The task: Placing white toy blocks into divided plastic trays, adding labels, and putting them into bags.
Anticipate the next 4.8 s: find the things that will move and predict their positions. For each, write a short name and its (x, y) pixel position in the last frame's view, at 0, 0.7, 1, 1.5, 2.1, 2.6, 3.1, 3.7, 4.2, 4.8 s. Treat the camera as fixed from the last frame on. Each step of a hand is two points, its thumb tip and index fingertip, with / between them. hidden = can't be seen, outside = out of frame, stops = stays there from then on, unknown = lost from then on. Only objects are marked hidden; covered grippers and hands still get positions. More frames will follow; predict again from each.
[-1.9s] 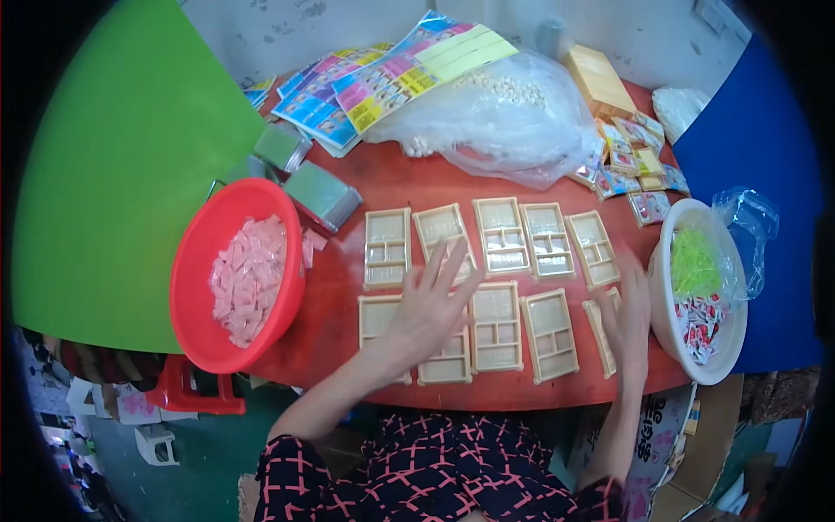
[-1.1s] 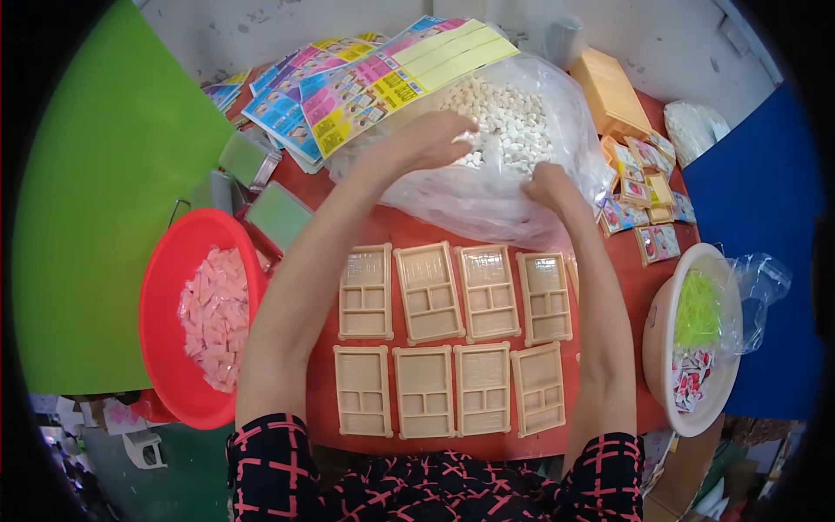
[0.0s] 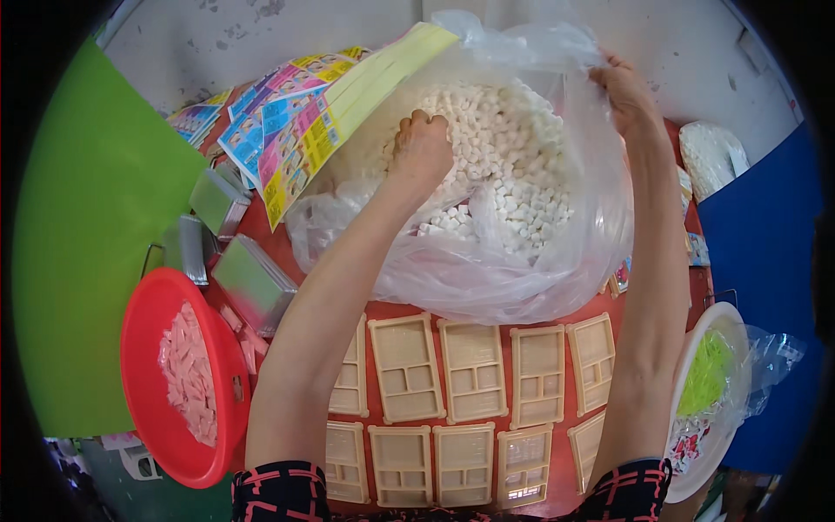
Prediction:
clear plastic bag of white blocks: (476, 183) (463, 205) stops
beige divided plastic tray: (592, 363) (592, 363) (592, 363) (592, 363) (592, 363) (585, 377) (584, 389) (594, 395) (591, 397) (608, 406)
handful of white toy blocks: hidden hidden (450, 137) (432, 148) (569, 323) (558, 346) (548, 365) (549, 360) (560, 345) (555, 348)
handful of white toy blocks: hidden hidden (545, 148) (536, 157) (635, 318) (605, 329) (574, 338) (581, 344) (573, 341) (607, 363)
left hand: (443, 145)/(439, 133) (469, 159)/(464, 139) (438, 115)/(443, 115) (409, 121)/(423, 121) (583, 313)/(578, 312) (563, 341)/(561, 335) (549, 335)/(558, 321) (537, 342)/(552, 328) (554, 347)/(570, 305) (561, 327)/(561, 305)
right hand: (582, 60)/(573, 50) (496, 156)/(506, 141) (535, 113)/(527, 119) (549, 120)/(532, 126) (626, 294)/(615, 304) (594, 308)/(594, 305) (574, 333)/(582, 316) (574, 341)/(583, 321) (561, 344)/(578, 308) (586, 452)/(591, 449)

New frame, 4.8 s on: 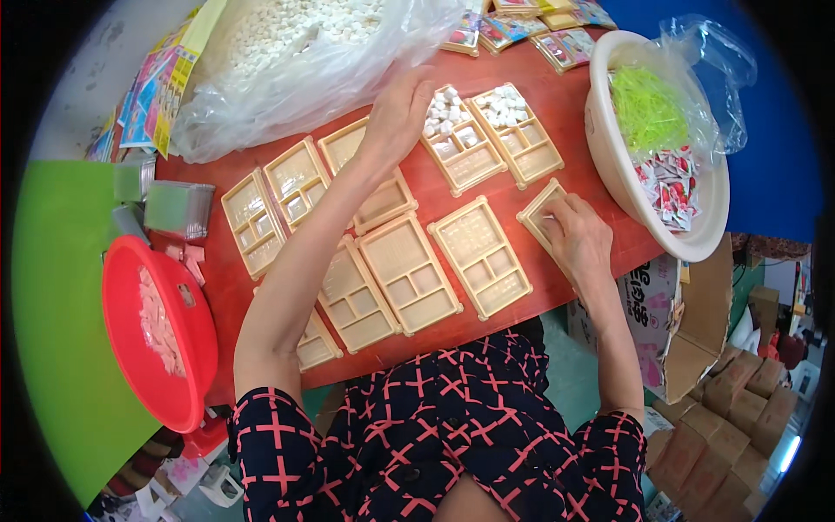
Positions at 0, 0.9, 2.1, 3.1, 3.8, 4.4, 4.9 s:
beige divided plastic tray: (459, 141) (455, 148) (449, 136) (445, 128) stops
beige divided plastic tray: (553, 224) (561, 222) (538, 217) (528, 217) stops
handful of white toy blocks: hidden hidden hidden hidden (270, 33) (259, 22) (293, 143)
handful of white toy blocks: hidden hidden hidden hidden outside outside (337, 58)
left hand: (431, 85)/(430, 74) (422, 119)/(426, 98) (451, 136)/(448, 78) (301, 30)/(291, 16) (256, 15)/(257, 15) (240, 20)/(246, 17) (299, 140)/(299, 139)
right hand: (550, 218)/(554, 211) (453, 115)/(452, 105) (519, 241)/(548, 178) (365, 9)/outside outside outside (341, 136)/(347, 124)

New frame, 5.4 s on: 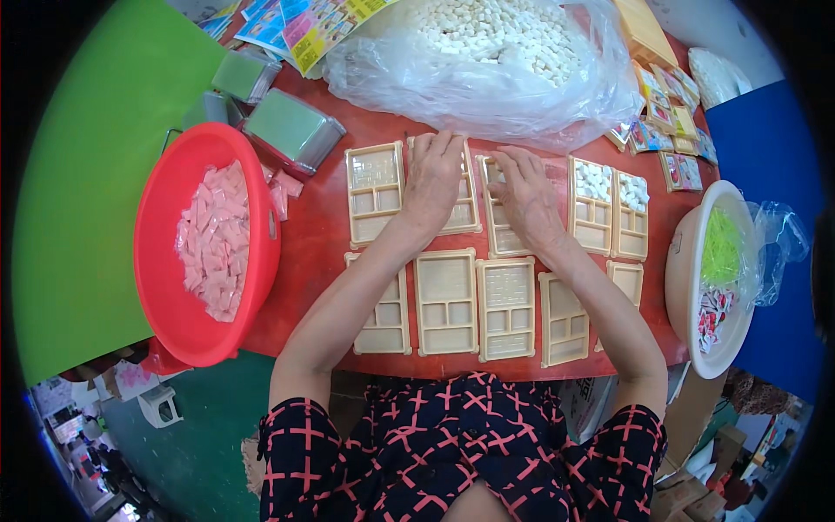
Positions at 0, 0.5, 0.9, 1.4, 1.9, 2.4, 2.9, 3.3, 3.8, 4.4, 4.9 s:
beige divided plastic tray: (446, 187) (449, 202) (448, 204) (456, 202) (450, 206) stops
beige divided plastic tray: (510, 206) (511, 226) (511, 229) (514, 217) stops
handful of white toy blocks: (458, 152) (468, 167) (467, 169) (461, 170) (454, 172) (445, 173) stops
handful of white toy blocks: (497, 174) (512, 174) (524, 175) (511, 187) stops
left hand: (454, 163)/(461, 142) (472, 180)/(465, 146) (470, 181)/(463, 144) (485, 185)/(466, 142) (487, 194)/(467, 147) (475, 196)/(464, 156) (483, 226)/(491, 189) (471, 232)/(479, 198) (419, 238)/(421, 225) (436, 212)/(430, 210) (424, 199)/(425, 196)
right hand: (497, 185)/(499, 154) (497, 194)/(491, 166) (489, 211)/(480, 177) (555, 45)/(552, 38) (534, 46)/(533, 44) (520, 186)/(511, 167) (533, 197)/(529, 181) (547, 204)/(549, 198) (539, 204)/(541, 202) (462, 202)/(462, 195) (467, 185)/(468, 178)

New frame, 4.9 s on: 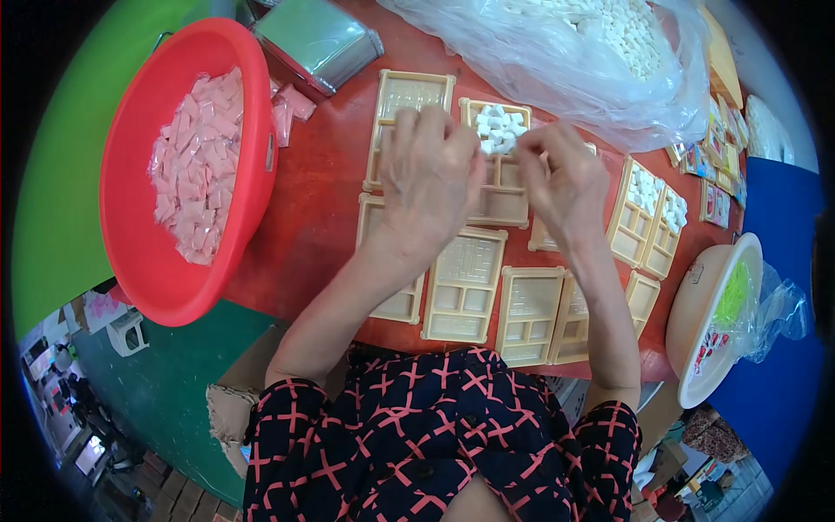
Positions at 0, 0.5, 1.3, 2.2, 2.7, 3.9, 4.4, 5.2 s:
beige divided plastic tray: (407, 117) (407, 117) (407, 117) (407, 117) (407, 117) (409, 125) (411, 128) (423, 124)
beige divided plastic tray: (390, 261) (390, 261) (390, 261) (390, 261) (390, 261) (383, 272) stops
handful of white toy blocks: hidden hidden hidden outside (377, 9) (403, 221) hidden hidden
handful of white toy blocks: hidden hidden hidden (611, 11) (483, 27) (406, 64) (415, 73) (433, 89)
left hand: (469, 153)/(471, 149) (469, 116)/(467, 112) (566, 1)/outside outside outside (400, 219)/(405, 203) (392, 218)/(394, 180) (428, 233)/(386, 161)
right hand: (523, 151)/(527, 144) (538, 116)/(541, 110) outside outside outside/(469, 2) (404, 70)/(398, 48) (387, 94)/(406, 42) (421, 111)/(419, 71)

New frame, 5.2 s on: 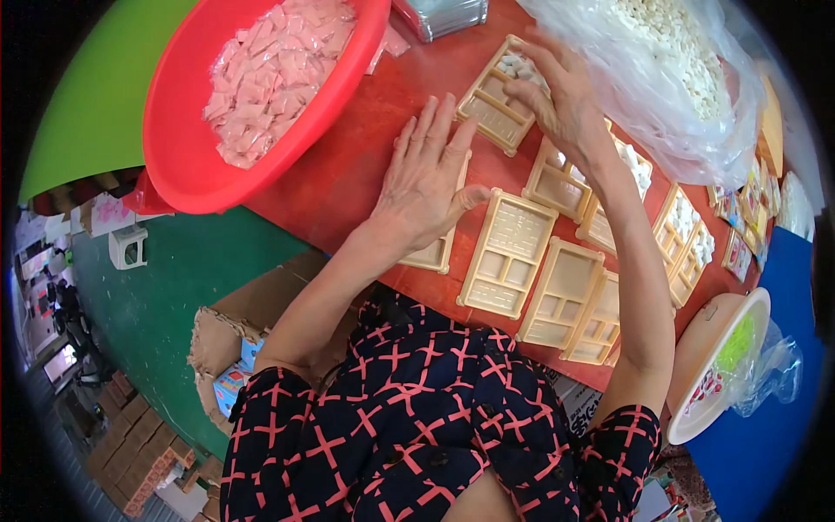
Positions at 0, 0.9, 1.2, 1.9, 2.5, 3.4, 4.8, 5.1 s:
left hand: (488, 193)/(466, 116) (422, 197)/(413, 131) (473, 115)/(471, 54) (627, 2)/outside outside (614, 16)/(616, 14) (667, 3)/(662, 2) outside/(654, 2)
right hand: (510, 82)/(517, 49) (500, 133)/(506, 123) (546, 64)/(554, 58) (698, 66)/(702, 67) (536, 31)/(520, 21) (577, 106)/(578, 96) (716, 39)/(692, 27) (718, 63)/(694, 38)

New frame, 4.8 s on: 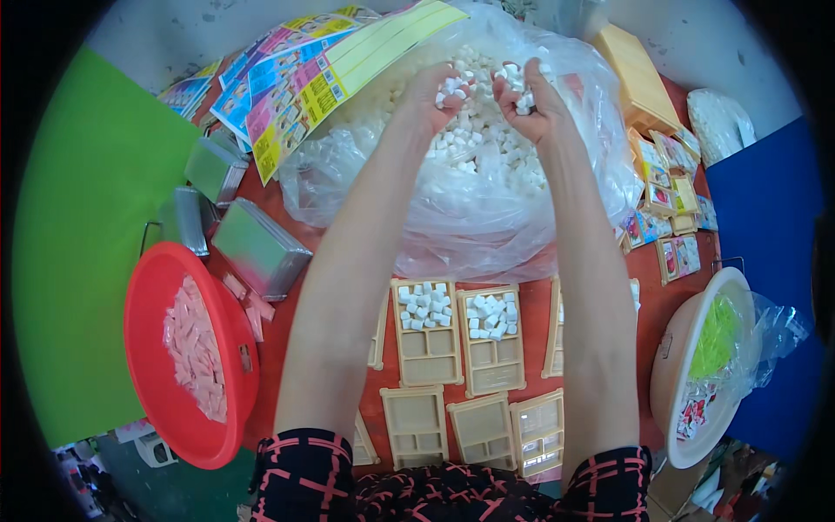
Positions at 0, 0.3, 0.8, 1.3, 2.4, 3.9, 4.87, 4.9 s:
beige divided plastic tray: (416, 427) (416, 427) (416, 427) (416, 427) (416, 427) (398, 426) (386, 429) (387, 430)
beige divided plastic tray: (483, 432) (483, 432) (483, 432) (483, 432) (483, 432) (498, 428) (503, 435) (502, 434)
handful of white toy blocks: (451, 90) (461, 98) (471, 92) (462, 87) hidden (403, 400) hidden hidden
handful of white toy blocks: (517, 89) (511, 98) (511, 104) (507, 103) hidden hidden hidden hidden
left hand: (461, 68)/(461, 68) (435, 76)/(454, 76) (444, 63)/(453, 67) (442, 63)/(452, 65) (469, 69)/(476, 78) (419, 402)/(419, 395) (432, 413)/(398, 368) (430, 412)/(396, 367)
right hand: (530, 57)/(503, 67) (549, 81)/(511, 77) (554, 89)/(522, 86) (550, 97)/(517, 88) (559, 113)/(555, 127) (472, 410)/(465, 394) (455, 435)/(470, 380) (456, 431)/(470, 379)

